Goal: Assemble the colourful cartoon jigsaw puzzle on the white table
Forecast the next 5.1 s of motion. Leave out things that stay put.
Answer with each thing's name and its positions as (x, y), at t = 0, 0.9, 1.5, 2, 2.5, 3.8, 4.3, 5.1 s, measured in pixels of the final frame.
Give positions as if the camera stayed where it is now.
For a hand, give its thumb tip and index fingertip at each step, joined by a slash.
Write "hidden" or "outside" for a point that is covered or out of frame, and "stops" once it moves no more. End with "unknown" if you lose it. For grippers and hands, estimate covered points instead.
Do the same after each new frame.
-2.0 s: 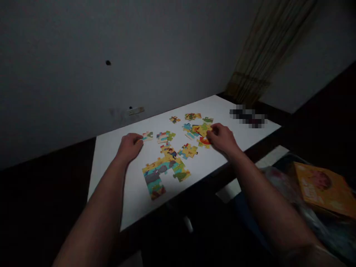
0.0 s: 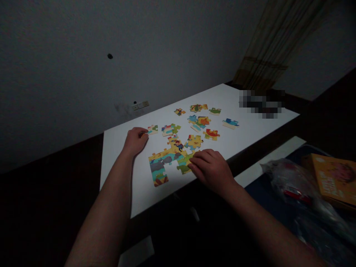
mostly yellow puzzle piece: (195, 141) (207, 135) stops
right hand: (190, 165)/(188, 165) (205, 135)/(206, 130) (197, 170)/(188, 167) (192, 166)/(182, 164) (191, 146)/(193, 135) (188, 163)/(183, 160) (188, 168)/(179, 168) (187, 168)/(180, 166)

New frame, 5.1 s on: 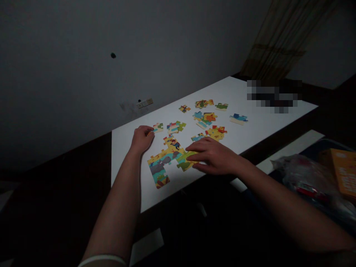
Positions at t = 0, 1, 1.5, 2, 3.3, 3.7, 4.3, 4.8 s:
light blue puzzle piece: (197, 138) (197, 138) (197, 138) (197, 138) (190, 140) (176, 134) (173, 136) (177, 143)
right hand: (193, 165)/(186, 163) (193, 163)/(190, 162) (192, 164)/(187, 162) (203, 142)/(195, 132) (199, 142)/(186, 132) (179, 133)/(177, 129) (177, 136)/(176, 136) (182, 147)/(178, 144)

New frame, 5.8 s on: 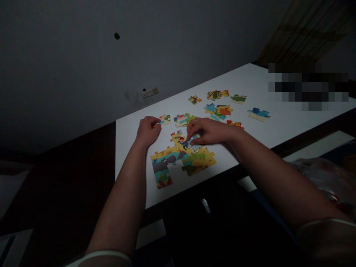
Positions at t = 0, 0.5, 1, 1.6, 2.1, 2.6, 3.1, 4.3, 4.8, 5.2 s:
mostly yellow puzzle piece: hidden hidden hidden hidden hidden hidden (222, 131) (231, 128) (213, 135) (195, 140)
light blue puzzle piece: (194, 141) (194, 144) (195, 143) (195, 141) (197, 134) (205, 133) (211, 137) stops
right hand: (190, 145)/(186, 144) (195, 139)/(185, 139) (199, 152)/(192, 141) (197, 152)/(189, 138) (200, 143)/(193, 131) (200, 125)/(199, 129) (227, 86)/(223, 98) (238, 127)/(240, 125) (212, 134)/(208, 123) (197, 139)/(195, 134)

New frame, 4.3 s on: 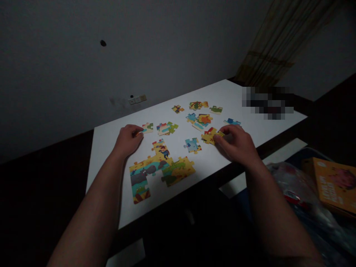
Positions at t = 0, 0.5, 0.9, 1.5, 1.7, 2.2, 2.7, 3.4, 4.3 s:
mostly yellow puzzle piece: (210, 137) (192, 144) (176, 150) (175, 150) (175, 149) (175, 150) (175, 153) stops
light blue puzzle piece: (192, 145) (192, 145) (192, 145) (192, 145) (192, 145) (192, 145) (189, 153) (199, 144) (199, 144)
right hand: (216, 137)/(218, 135) (191, 144)/(188, 133) (178, 149)/(177, 143) (177, 148)/(176, 142) (177, 148)/(177, 141) (176, 149)/(176, 145) (191, 148)/(183, 148) (182, 175)/(175, 163) (182, 173)/(176, 164)

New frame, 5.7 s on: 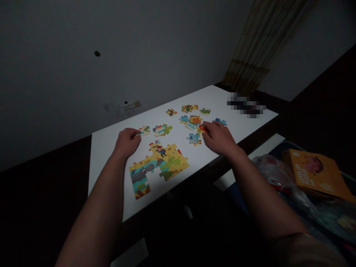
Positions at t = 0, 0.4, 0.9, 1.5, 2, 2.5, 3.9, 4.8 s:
red and yellow puzzle piece: (202, 128) (203, 131) (203, 133) (204, 131) (196, 137) (190, 147) (183, 149) (181, 149)
right hand: (204, 132)/(202, 124) (207, 134)/(201, 123) (203, 135)/(199, 127) (203, 137)/(203, 129) (194, 132)/(195, 127) (191, 147)/(187, 140) (185, 144)/(180, 143) (182, 147)/(179, 144)

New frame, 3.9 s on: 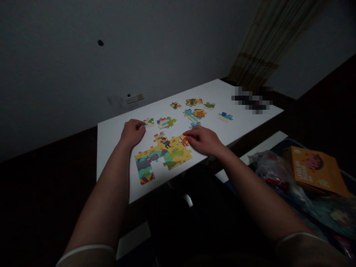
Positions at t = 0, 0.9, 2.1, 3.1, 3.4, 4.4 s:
right hand: (188, 137)/(182, 135) (184, 139)/(181, 137) (184, 145)/(178, 141) (188, 141)/(183, 142) stops

